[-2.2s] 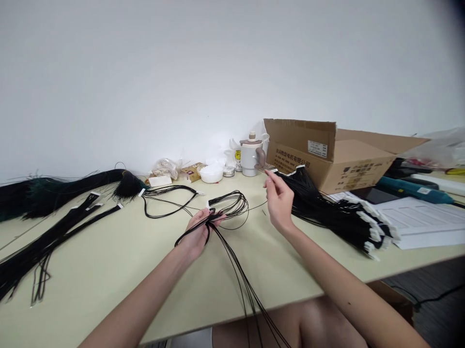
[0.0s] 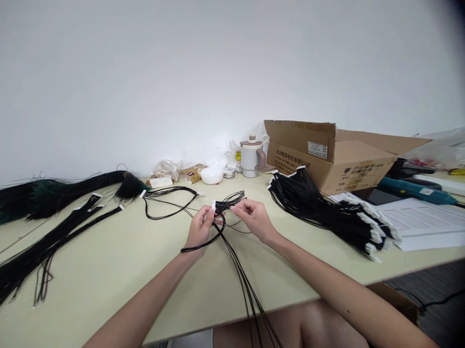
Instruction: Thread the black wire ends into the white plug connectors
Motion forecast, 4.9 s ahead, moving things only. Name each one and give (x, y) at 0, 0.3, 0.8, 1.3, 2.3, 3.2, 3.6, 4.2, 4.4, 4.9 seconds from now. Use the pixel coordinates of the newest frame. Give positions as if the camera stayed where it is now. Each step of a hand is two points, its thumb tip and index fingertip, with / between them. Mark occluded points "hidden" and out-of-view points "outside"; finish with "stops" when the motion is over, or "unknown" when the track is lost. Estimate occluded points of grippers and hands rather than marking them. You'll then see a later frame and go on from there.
black wire harness with white plug connectors: (220, 216) (225, 218) (226, 218) (216, 218) (216, 217) (209, 213) (211, 214) (216, 216) stops
left hand: (216, 209)/(219, 214) (222, 214)/(224, 219) (225, 215)/(225, 221) (213, 211)/(214, 213) (214, 209)/(217, 211) (207, 208)/(209, 208) (211, 208)/(211, 210) (215, 209)/(220, 212) stops
right hand: (231, 208)/(234, 215) (230, 212)/(231, 218) (230, 213)/(233, 221) (246, 197)/(249, 190) (227, 225)/(221, 224) (249, 192)/(245, 196) (265, 183)/(261, 183) (235, 211)/(233, 212) stops

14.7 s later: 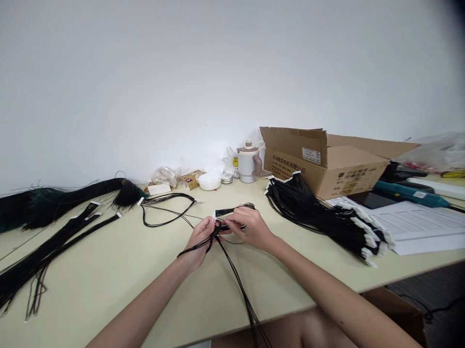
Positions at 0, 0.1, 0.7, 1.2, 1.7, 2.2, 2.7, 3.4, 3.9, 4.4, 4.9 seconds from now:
left hand: (217, 220)/(221, 225) (217, 220)/(221, 225) (217, 220)/(222, 225) (217, 220)/(222, 223) (216, 220)/(221, 223) (211, 218)/(212, 221) (211, 218)/(212, 221) (215, 219)/(221, 222) stops
right hand: (229, 222)/(228, 226) (229, 222)/(228, 226) (230, 222)/(228, 226) (230, 222)/(228, 225) (230, 222)/(227, 225) (249, 203)/(244, 201) (254, 199)/(249, 195) (230, 223)/(234, 227) (229, 223)/(234, 228) (229, 223)/(231, 226) (230, 222)/(230, 225)

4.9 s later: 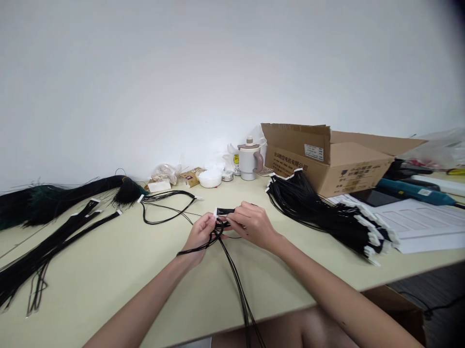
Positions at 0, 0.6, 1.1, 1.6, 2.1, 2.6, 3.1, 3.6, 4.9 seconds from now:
black wire harness with white plug connectors: (219, 225) (221, 226) (209, 221) (209, 220) (212, 225) (214, 227) (207, 222) (212, 222) (213, 223)
left hand: (219, 218)/(222, 223) (221, 220)/(223, 226) (207, 214)/(210, 214) (207, 213)/(210, 214) (213, 218)/(213, 218) (215, 222)/(215, 222) (208, 214)/(208, 217) (210, 213)/(215, 217) (211, 212)/(216, 216)
right hand: (230, 220)/(231, 223) (230, 221)/(230, 225) (228, 224)/(223, 222) (232, 217)/(233, 222) (221, 235)/(217, 235) (221, 238)/(218, 239) (256, 188)/(253, 193) (229, 217)/(228, 217) (230, 219)/(230, 222)

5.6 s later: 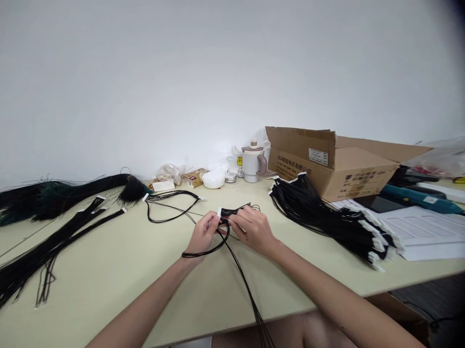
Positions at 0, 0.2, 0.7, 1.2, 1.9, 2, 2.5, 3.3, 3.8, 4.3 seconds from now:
black wire harness with white plug connectors: (224, 221) (225, 222) (217, 221) (218, 224) (217, 222) (217, 222) (214, 220) (215, 221) (218, 222) (219, 224)
left hand: (222, 217)/(222, 223) (223, 219)/(225, 224) (215, 212)/(219, 217) (218, 215)/(222, 219) (216, 215)/(218, 218) (215, 214)/(218, 217) (211, 212)/(216, 212) (213, 212)/(217, 217) (216, 214)/(222, 217) (218, 215)/(224, 217)
right hand: (232, 222)/(233, 224) (232, 223)/(233, 225) (239, 211)/(238, 210) (253, 198)/(255, 193) (226, 232)/(220, 232) (227, 232)/(220, 231) (230, 224)/(223, 222) (235, 217)/(230, 215) stops

